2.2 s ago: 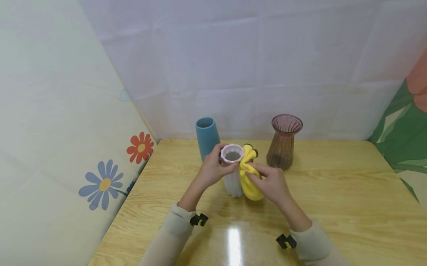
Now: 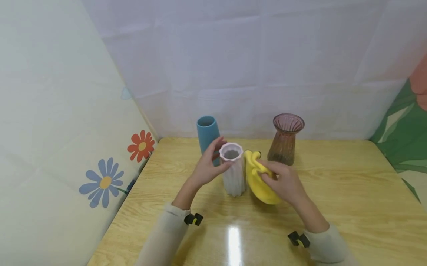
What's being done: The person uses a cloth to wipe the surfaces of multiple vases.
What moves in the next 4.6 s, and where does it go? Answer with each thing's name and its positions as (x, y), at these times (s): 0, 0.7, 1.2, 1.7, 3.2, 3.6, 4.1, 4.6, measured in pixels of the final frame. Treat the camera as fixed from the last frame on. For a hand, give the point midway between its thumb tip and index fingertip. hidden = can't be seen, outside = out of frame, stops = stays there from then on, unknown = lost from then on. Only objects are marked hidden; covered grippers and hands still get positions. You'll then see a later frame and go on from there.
yellow cleaning cloth: (260, 179) (246, 165) (246, 167) (248, 175) (256, 168) (249, 165) (246, 167) (246, 170)
right hand: (251, 168) (235, 171) (234, 178) (235, 184) (250, 160) (239, 163) (234, 169) (233, 174)

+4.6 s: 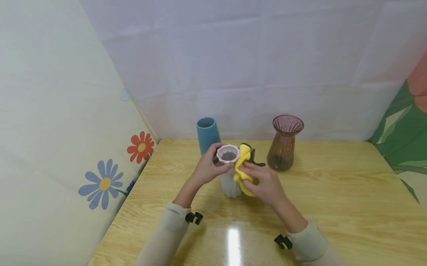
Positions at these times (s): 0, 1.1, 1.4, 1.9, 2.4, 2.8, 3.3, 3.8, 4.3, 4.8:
yellow cleaning cloth: (246, 171) (247, 177) (248, 180) (250, 183) (258, 185) (261, 177) (249, 167) (246, 170) (247, 171) (248, 175)
right hand: (233, 175) (236, 183) (236, 186) (236, 190) (238, 197) (252, 164) (238, 165) (234, 171) (234, 174) (236, 179)

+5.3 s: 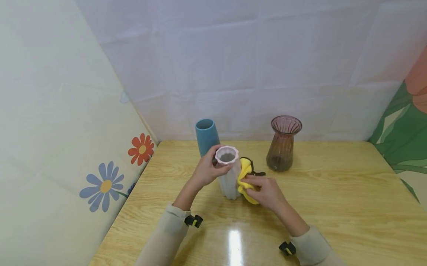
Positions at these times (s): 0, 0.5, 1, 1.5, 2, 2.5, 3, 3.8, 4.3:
yellow cleaning cloth: (248, 181) (250, 184) (252, 187) (247, 168) (244, 169) (243, 172) (244, 173) (246, 182) (249, 185)
right hand: (236, 185) (237, 193) (240, 191) (237, 165) (232, 170) (232, 173) (234, 177) (235, 187) (234, 193)

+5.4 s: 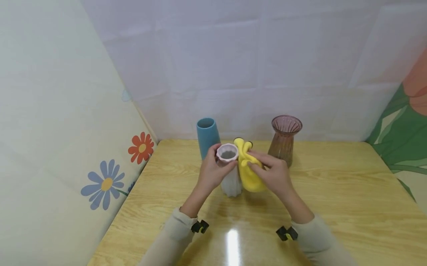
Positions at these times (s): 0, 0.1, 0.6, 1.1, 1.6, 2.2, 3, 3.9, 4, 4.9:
yellow cleaning cloth: (250, 166) (249, 167) (245, 169) (244, 173) (246, 179) (248, 184) (254, 190) (246, 168) stops
right hand: (241, 159) (239, 160) (233, 167) (233, 175) (233, 183) (233, 189) (238, 185) (235, 162) (234, 163) (233, 169)

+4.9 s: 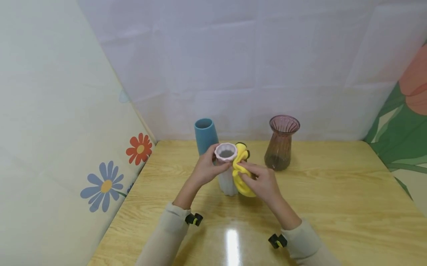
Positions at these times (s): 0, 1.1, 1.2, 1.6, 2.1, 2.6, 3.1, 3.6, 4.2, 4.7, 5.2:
white ribbed vase: (227, 170) (228, 170) (228, 170) (228, 170) (229, 170) (229, 169) (231, 165) (233, 160) (235, 154) (238, 149) (240, 145)
yellow cleaning cloth: (243, 171) (244, 175) (244, 177) (246, 181) (255, 183) (252, 185) (260, 186) (264, 182) (273, 179) (277, 179) (287, 175)
left hand: (220, 155) (221, 155) (221, 155) (221, 155) (221, 155) (222, 153) (224, 149) (227, 144) (228, 137) (231, 133) (232, 129)
right hand: (231, 169) (233, 176) (233, 177) (233, 184) (235, 194) (237, 188) (249, 177) (260, 172) (274, 169) (280, 168) (290, 165)

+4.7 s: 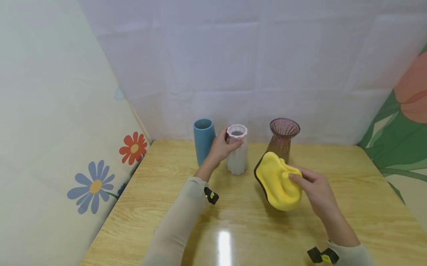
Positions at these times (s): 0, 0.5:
yellow cleaning cloth: (278, 182) (288, 178)
right hand: (281, 172) (292, 168)

